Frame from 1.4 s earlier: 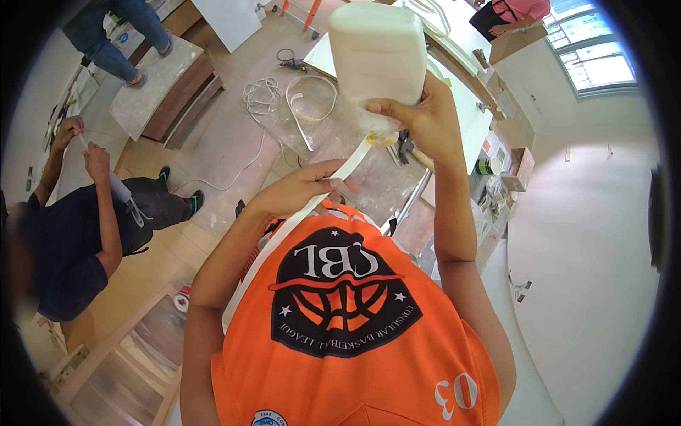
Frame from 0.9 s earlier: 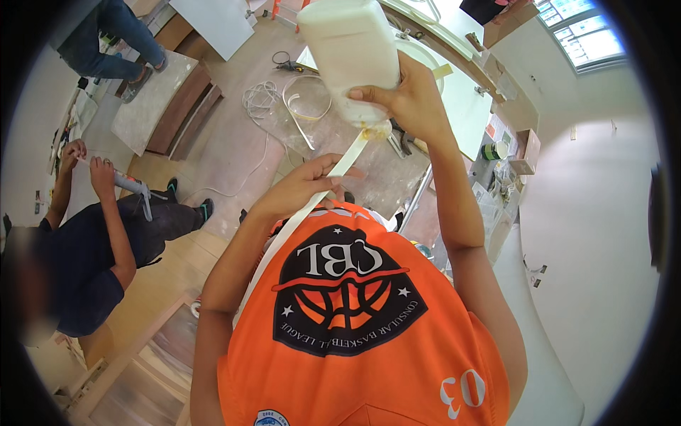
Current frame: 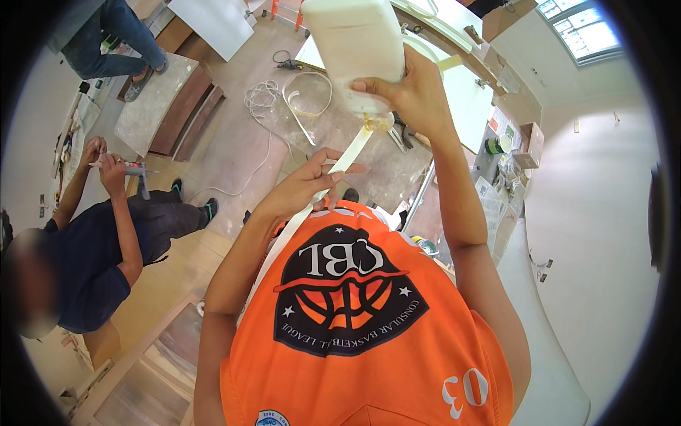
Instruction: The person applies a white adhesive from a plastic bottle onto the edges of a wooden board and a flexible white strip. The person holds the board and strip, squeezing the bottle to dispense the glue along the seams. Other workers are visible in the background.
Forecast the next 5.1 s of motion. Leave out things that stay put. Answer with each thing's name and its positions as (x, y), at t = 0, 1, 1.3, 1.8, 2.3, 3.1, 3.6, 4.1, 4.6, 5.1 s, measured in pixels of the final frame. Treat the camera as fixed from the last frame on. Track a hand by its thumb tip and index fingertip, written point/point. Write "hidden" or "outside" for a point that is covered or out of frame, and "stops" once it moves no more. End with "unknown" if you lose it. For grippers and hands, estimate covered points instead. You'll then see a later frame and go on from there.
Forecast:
white plastic glue bottle: (358, 53) (358, 55) (372, 40) (362, 48) (365, 49) (392, 47) (378, 53) (387, 40) (388, 44) (387, 49)
long flexible white edging strip: (336, 171) (339, 171) (342, 165) (341, 167) (341, 172) (346, 168) (349, 171) (347, 161) stops
left hand: (342, 174)/(350, 161) (344, 172)/(354, 153) (345, 170)/(356, 148) (347, 170)/(359, 149) (344, 172)/(354, 157) (350, 169)/(361, 152) (353, 170)/(367, 151) (352, 164)/(361, 146) (347, 169)/(361, 156) (352, 168)/(366, 146)
right hand: (355, 88)/(365, 54) (359, 86)/(371, 49) (364, 73)/(378, 37) (359, 72)/(370, 41) (364, 79)/(377, 45) (380, 79)/(397, 44) (375, 82)/(389, 47) (378, 72)/(393, 40) (379, 76)/(394, 42) (382, 82)/(396, 47)

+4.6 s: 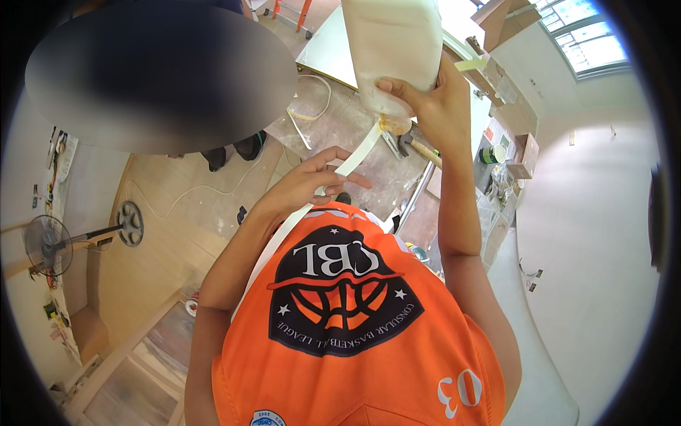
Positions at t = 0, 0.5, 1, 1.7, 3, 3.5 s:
white plastic glue bottle: (393, 53) (391, 59) (399, 48) (407, 62) (390, 67) (405, 58)
long flexible white edging strip: (345, 169) (349, 169) (352, 170) (355, 185) (345, 175) (349, 166)
left hand: (344, 177)/(358, 164) (349, 176)/(363, 154) (347, 180)/(366, 158) (361, 186)/(376, 170) (355, 175)/(362, 159) (355, 174)/(366, 158)
right hand: (382, 86)/(399, 52) (384, 92)/(400, 57) (388, 85)/(404, 53) (396, 96)/(414, 64) (382, 94)/(396, 66) (395, 86)/(408, 60)

